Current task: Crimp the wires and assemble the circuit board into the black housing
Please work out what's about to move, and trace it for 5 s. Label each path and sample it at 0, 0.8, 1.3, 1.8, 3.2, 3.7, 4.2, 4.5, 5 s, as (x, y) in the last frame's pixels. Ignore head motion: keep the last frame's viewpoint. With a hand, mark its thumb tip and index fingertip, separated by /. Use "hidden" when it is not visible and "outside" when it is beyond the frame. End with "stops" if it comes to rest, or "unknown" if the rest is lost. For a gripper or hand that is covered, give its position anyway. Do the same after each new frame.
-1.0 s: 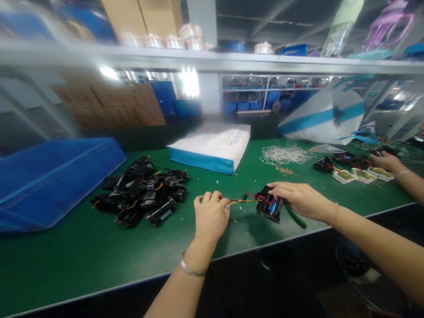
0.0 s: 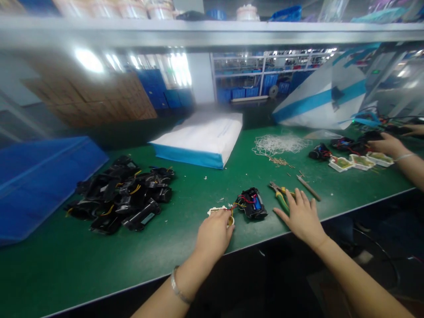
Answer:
pliers with green and yellow handles: (281, 196) (259, 239) (250, 242) (249, 241) (251, 242) (250, 244) (249, 246) (250, 246) (279, 239)
left hand: (232, 224)/(234, 215) (234, 215)/(234, 203) (235, 219)/(233, 208) (233, 219)/(234, 215) (231, 220)/(234, 222) (231, 223)/(236, 224) (232, 223)/(236, 227) (233, 225)/(235, 229) (235, 235)/(233, 232)
right hand: (278, 207)/(288, 189) (266, 247)/(254, 243) (252, 246)/(242, 248) (250, 250)/(241, 250) (249, 253)/(242, 251) (248, 253)/(244, 238) (247, 254)/(245, 235) (247, 254)/(245, 236) (273, 244)/(272, 219)

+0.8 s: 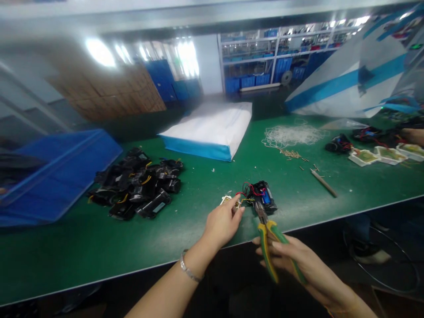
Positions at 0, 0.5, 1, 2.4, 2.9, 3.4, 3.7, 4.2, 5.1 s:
black plastic housing with blue battery and wires: (262, 197) (262, 197) (262, 197) (262, 197) (262, 197) (262, 197) (262, 197) (262, 197) (258, 207)
circuit board in white casing: (229, 204) (230, 207) (230, 206) (231, 207) (229, 207) (228, 209) stops
pliers with green and yellow handles: (268, 235) (258, 237) (257, 236) (259, 237) (258, 238) (257, 240) (258, 241) (289, 235) (303, 195)
left hand: (242, 209)/(242, 196) (242, 212)/(241, 201) (241, 212)/(242, 209) (239, 214)/(242, 215) (238, 216)/(244, 218) (239, 217)/(243, 220) (241, 218)/(243, 222) (242, 228)/(241, 225) (231, 221)/(231, 209)
right hand: (275, 242)/(262, 237) (260, 241)/(250, 242) (258, 245)/(249, 244) (257, 247)/(250, 244) (256, 247)/(252, 231) (254, 247)/(253, 229) (255, 248)/(252, 229) (283, 239)/(282, 214) (261, 213)/(262, 188)

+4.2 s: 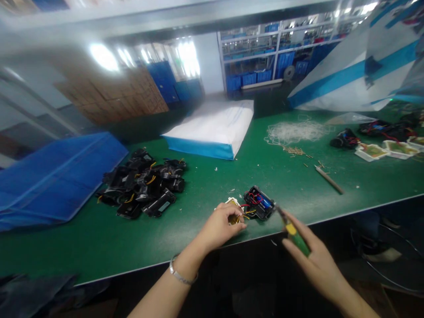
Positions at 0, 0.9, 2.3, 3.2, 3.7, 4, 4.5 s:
black plastic housing with blue battery and wires: (259, 203) (260, 203) (289, 204) (287, 200) (288, 197) (289, 192) (270, 207)
circuit board in white casing: (233, 211) (232, 209) (234, 207) (226, 204) (218, 209) stops
pliers with green and yellow handles: (292, 232) (307, 193) stops
left hand: (245, 226)/(244, 223) (235, 219)/(234, 207) (222, 201)/(231, 196) (220, 214)/(228, 208) (266, 203)/(259, 186) (265, 207)/(264, 210) (249, 206)/(247, 173)
right hand: (286, 236)/(285, 211) (264, 211)/(265, 186) (283, 213)/(286, 189) (282, 210)/(285, 186) (279, 207)/(281, 184) (279, 202)/(284, 181) (268, 217)/(276, 192)

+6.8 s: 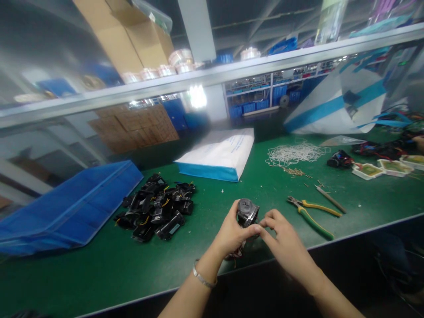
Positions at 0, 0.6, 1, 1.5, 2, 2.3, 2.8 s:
black plastic housing with blue battery and wires: (247, 215) (251, 215) (248, 213) (234, 207) (239, 209) (246, 211) (248, 212)
left hand: (264, 229)/(250, 202) (261, 216)/(254, 206) (259, 212)/(253, 204) (231, 196)/(234, 194) (245, 205)/(242, 198) (259, 216)/(249, 202) (263, 223)/(249, 201)
right hand: (258, 225)/(260, 232) (259, 221)/(257, 230) (263, 219)/(262, 231) (272, 235)/(269, 247) (270, 215)/(272, 214) (255, 222)/(257, 206) (253, 223)/(254, 222)

